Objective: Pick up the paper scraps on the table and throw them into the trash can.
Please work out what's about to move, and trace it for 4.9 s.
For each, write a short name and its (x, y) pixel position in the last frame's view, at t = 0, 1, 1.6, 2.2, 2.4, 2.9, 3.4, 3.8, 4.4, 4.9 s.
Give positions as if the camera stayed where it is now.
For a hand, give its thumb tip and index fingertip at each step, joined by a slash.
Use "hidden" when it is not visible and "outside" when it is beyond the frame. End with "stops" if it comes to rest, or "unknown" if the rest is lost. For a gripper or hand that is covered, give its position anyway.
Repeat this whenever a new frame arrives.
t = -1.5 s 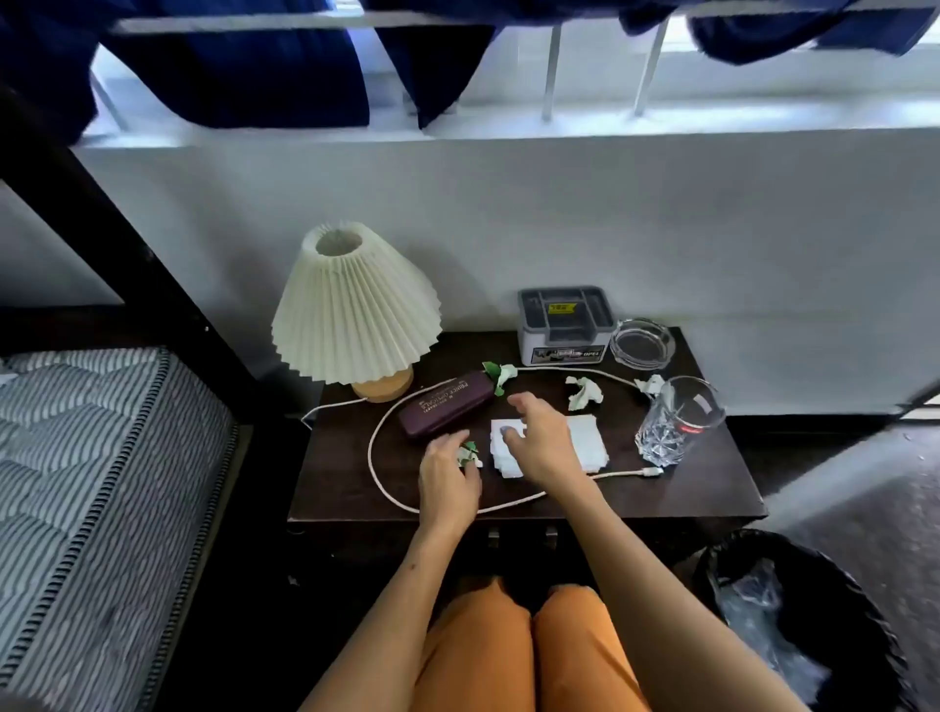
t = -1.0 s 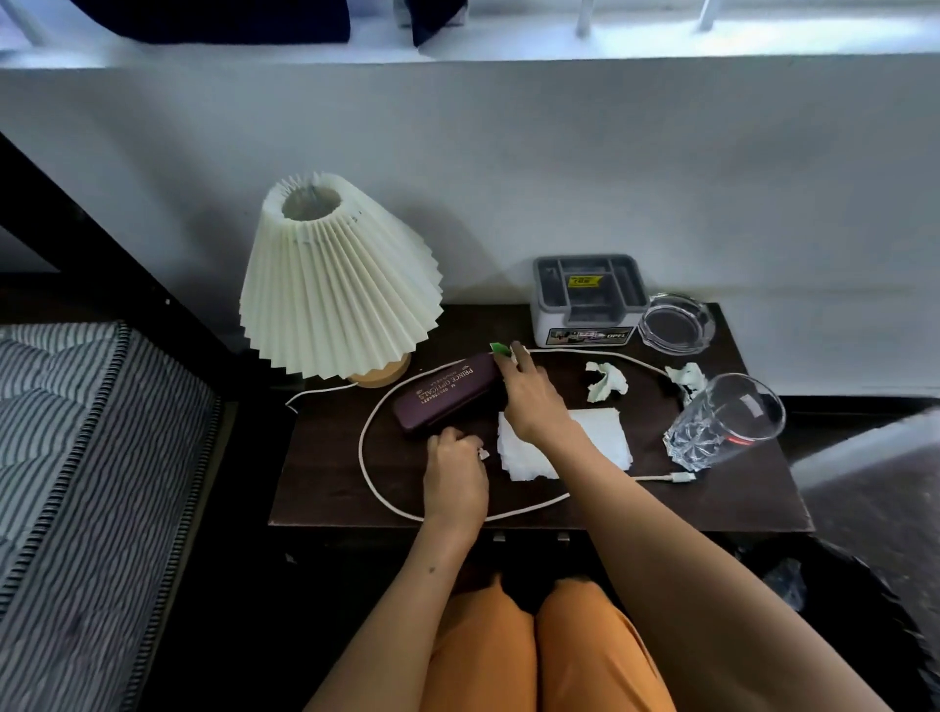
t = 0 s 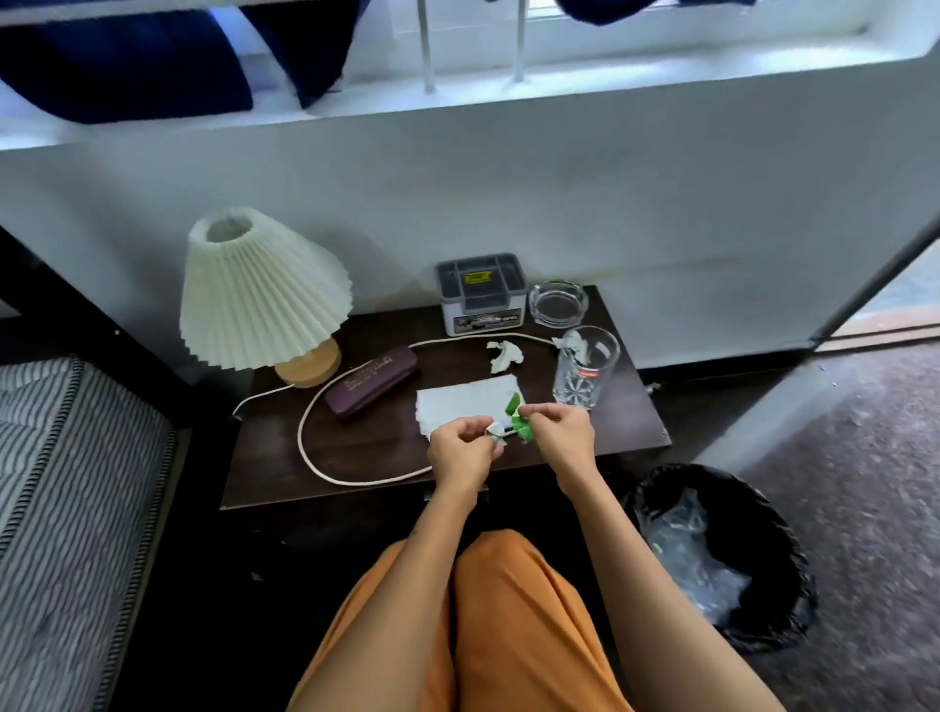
green and white paper scrap: (498, 429) (732, 549) hidden hidden hidden hidden hidden hidden hidden hidden
green and white paper scrap: (519, 420) (750, 553) hidden hidden hidden hidden hidden hidden hidden hidden
crumpled white paper scrap: (505, 355) (505, 355) (505, 355) (505, 355) (505, 355) (505, 355) (511, 348) (511, 344) (538, 309) (690, 356)
crumpled white paper scrap: (570, 344) (570, 344) (570, 344) (570, 344) (570, 344) (570, 344) (568, 342) (569, 334) (605, 287) (712, 383)
left hand: (494, 447)/(495, 428) (712, 573)/(728, 571) (665, 504)/(656, 471) (492, 419)/(492, 408) (482, 390)/(481, 381) (512, 353)/(514, 341) (502, 364)/(514, 343) (496, 349)/(507, 350) (534, 312)/(535, 296) (698, 365)/(695, 357)
right hand: (533, 421)/(516, 410) (759, 569)/(748, 552) (712, 516)/(713, 498) (542, 416)/(543, 396) (518, 390)/(517, 369) (600, 304)/(600, 298) (572, 340)/(583, 338) (573, 340)/(577, 333) (604, 279)/(601, 291) (719, 390)/(709, 368)

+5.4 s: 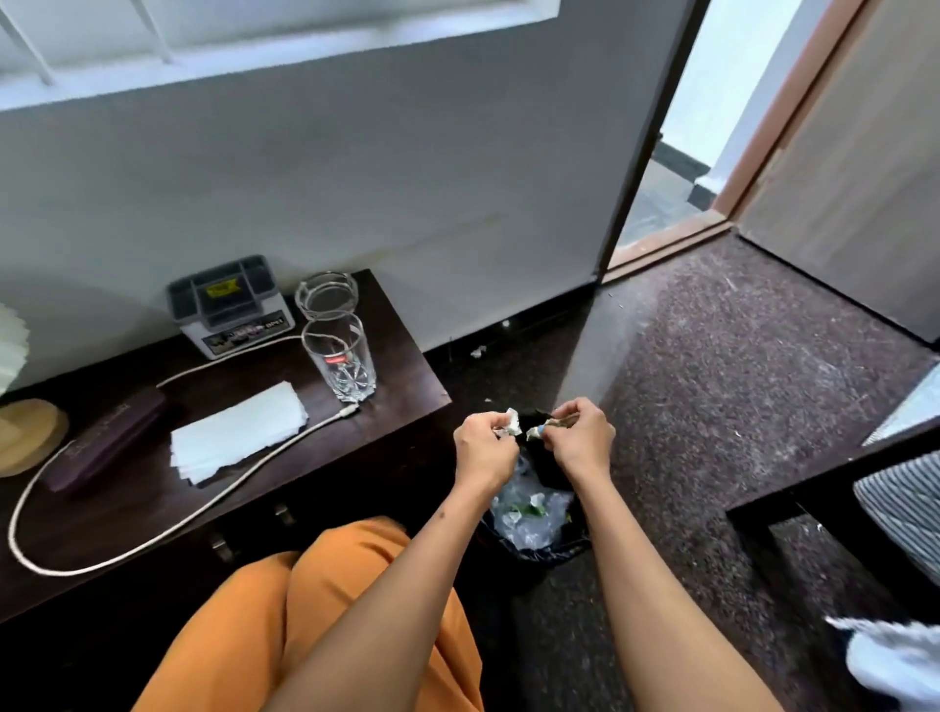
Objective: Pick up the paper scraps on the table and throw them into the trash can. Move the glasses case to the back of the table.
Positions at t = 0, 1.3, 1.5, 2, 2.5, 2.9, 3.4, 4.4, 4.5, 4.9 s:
maroon glasses case: (106, 439) (106, 439) (106, 439) (106, 439) (91, 445) (110, 438) (111, 402) (128, 353) stops
left hand: (501, 437)/(510, 420) (393, 427)/(399, 409) (285, 425)/(287, 411) (11, 500)/(18, 496) outside/(12, 495) outside/(44, 477) (79, 451)/(25, 435) (97, 402)/(91, 381) (98, 402)/(84, 379) (75, 430)/(55, 409)
right hand: (546, 431)/(548, 420) (465, 427)/(455, 413) (378, 408)/(369, 397) (127, 433)/(132, 417) (89, 415)/(117, 402) (101, 414)/(136, 388) (111, 392)/(135, 368) (146, 380)/(152, 341) (146, 382)/(151, 341) (159, 397)/(153, 360)

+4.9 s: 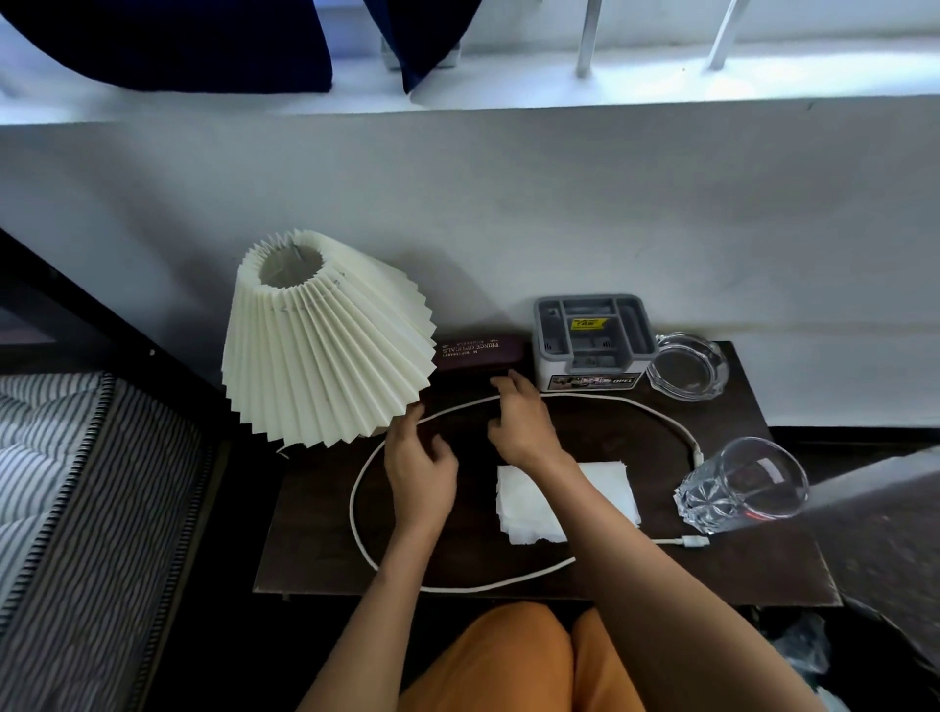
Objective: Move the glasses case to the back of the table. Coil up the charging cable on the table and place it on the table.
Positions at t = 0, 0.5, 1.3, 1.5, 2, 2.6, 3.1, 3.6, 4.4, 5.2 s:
white charging cable: (354, 492) (354, 490) (476, 470) (496, 444) hidden hidden hidden hidden hidden hidden
left hand: (436, 439)/(422, 405) (421, 556)/(399, 577) (508, 542)/(515, 543) (534, 516)/(543, 515) (743, 228)/(862, 295) unknown
right hand: (497, 422)/(496, 375) (539, 441)/(521, 407) (782, 295)/(778, 280) (882, 233)/(883, 210) outside unknown

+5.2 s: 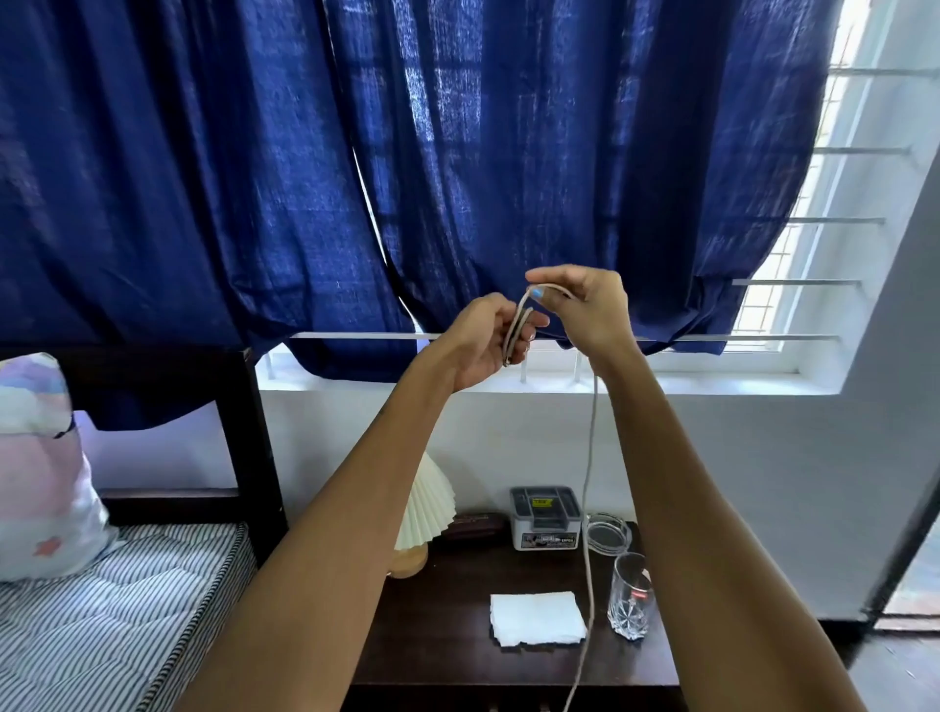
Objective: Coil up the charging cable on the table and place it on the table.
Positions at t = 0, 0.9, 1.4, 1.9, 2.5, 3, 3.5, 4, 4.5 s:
white charging cable: (521, 317) (500, 346) (510, 330) (513, 348) (516, 361) (530, 371) (545, 352) (544, 359) (535, 353)
left hand: (514, 314)/(549, 328) (497, 316)/(511, 315) (495, 334)/(513, 340) (512, 337)/(546, 345) (511, 348)/(527, 343) (526, 342)/(544, 365) (539, 338)/(574, 341) (541, 341)/(570, 343) (534, 337)/(542, 328)
right hand: (537, 291)/(529, 279) (518, 380)/(521, 374) (539, 320)/(523, 317) (533, 321)/(533, 315) (515, 405)/(518, 417) (569, 343)/(552, 339) (563, 335)/(564, 332) (562, 377)/(554, 357) (546, 397)/(532, 397)

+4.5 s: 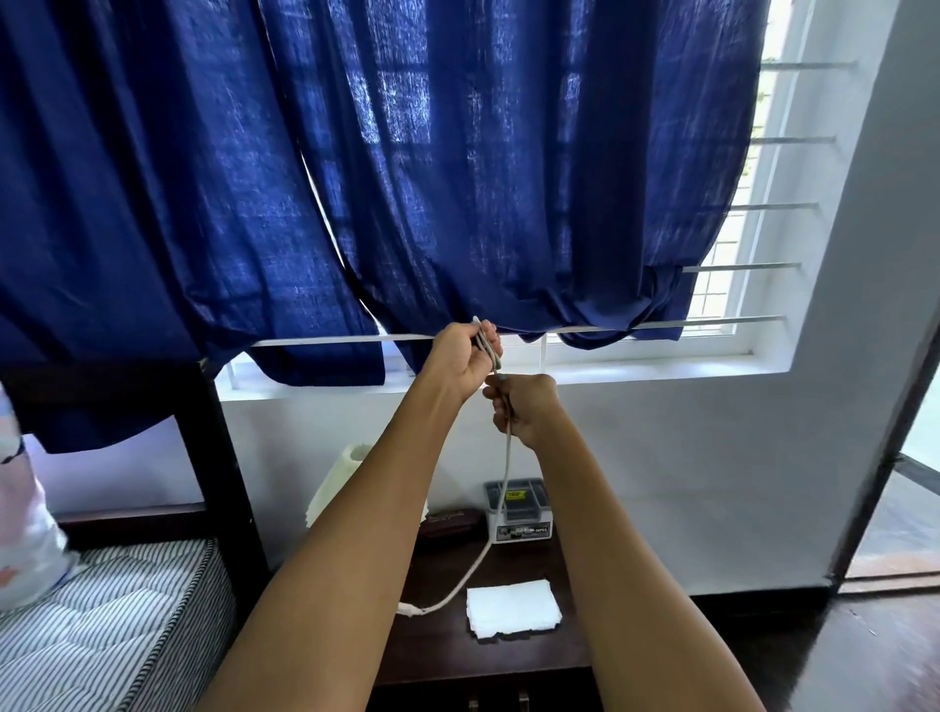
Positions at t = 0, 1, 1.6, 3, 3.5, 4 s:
white charging cable: (486, 345) (489, 335) (452, 339) (461, 398) (460, 413) (457, 414)
left hand: (484, 330)/(491, 321) (492, 306)/(522, 331) (446, 317)/(467, 317) (460, 354)/(470, 389) (473, 367)/(457, 383) (464, 371)/(458, 387)
right hand: (499, 388)/(485, 388) (508, 295)/(514, 295) (468, 402)/(457, 403) (477, 367)/(465, 357) (479, 393)/(471, 381) (475, 404)/(468, 385)

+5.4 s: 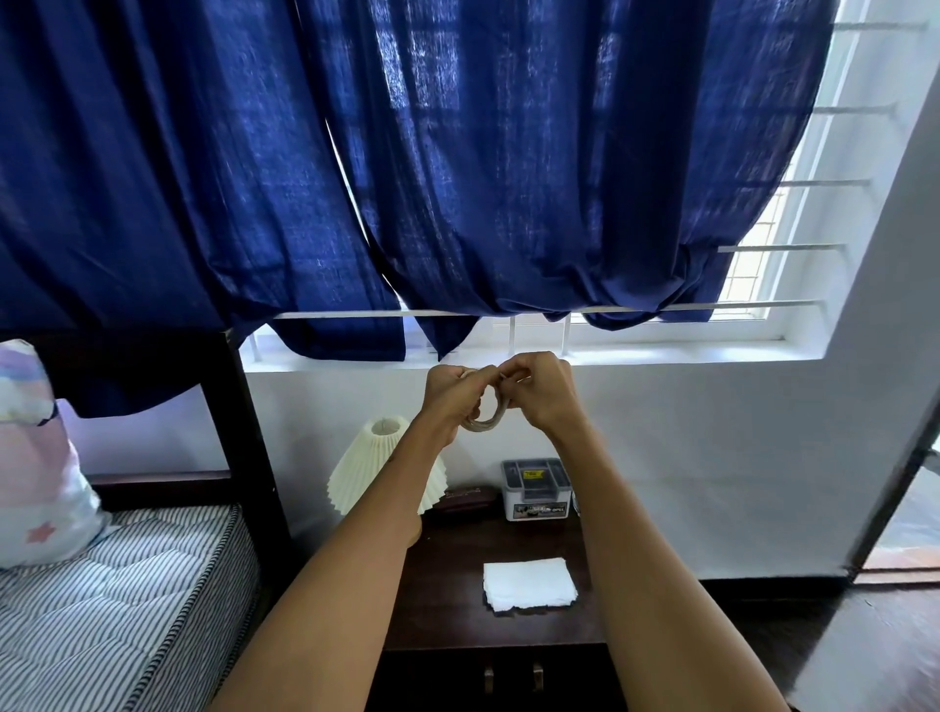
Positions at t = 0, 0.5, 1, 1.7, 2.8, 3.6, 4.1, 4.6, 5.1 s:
white charging cable: (483, 401) (481, 403) (480, 411) (485, 409) (479, 403) (454, 486) (421, 577) (396, 572) (392, 570)
left hand: (498, 374)/(482, 390) (487, 381)/(478, 386) (491, 389)/(478, 397) (484, 383)/(481, 395) (472, 378)/(484, 383) (439, 479)/(438, 472) (405, 581)/(402, 578) (383, 585)/(373, 577) (381, 584)/(374, 574)
right hand: (505, 385)/(495, 381) (497, 383)/(490, 380) (503, 395)/(495, 394) (506, 395)/(497, 391) (500, 381)/(488, 380) (465, 482)/(471, 479) (433, 567)/(436, 565) (412, 568)/(408, 562) (417, 578)/(406, 563)

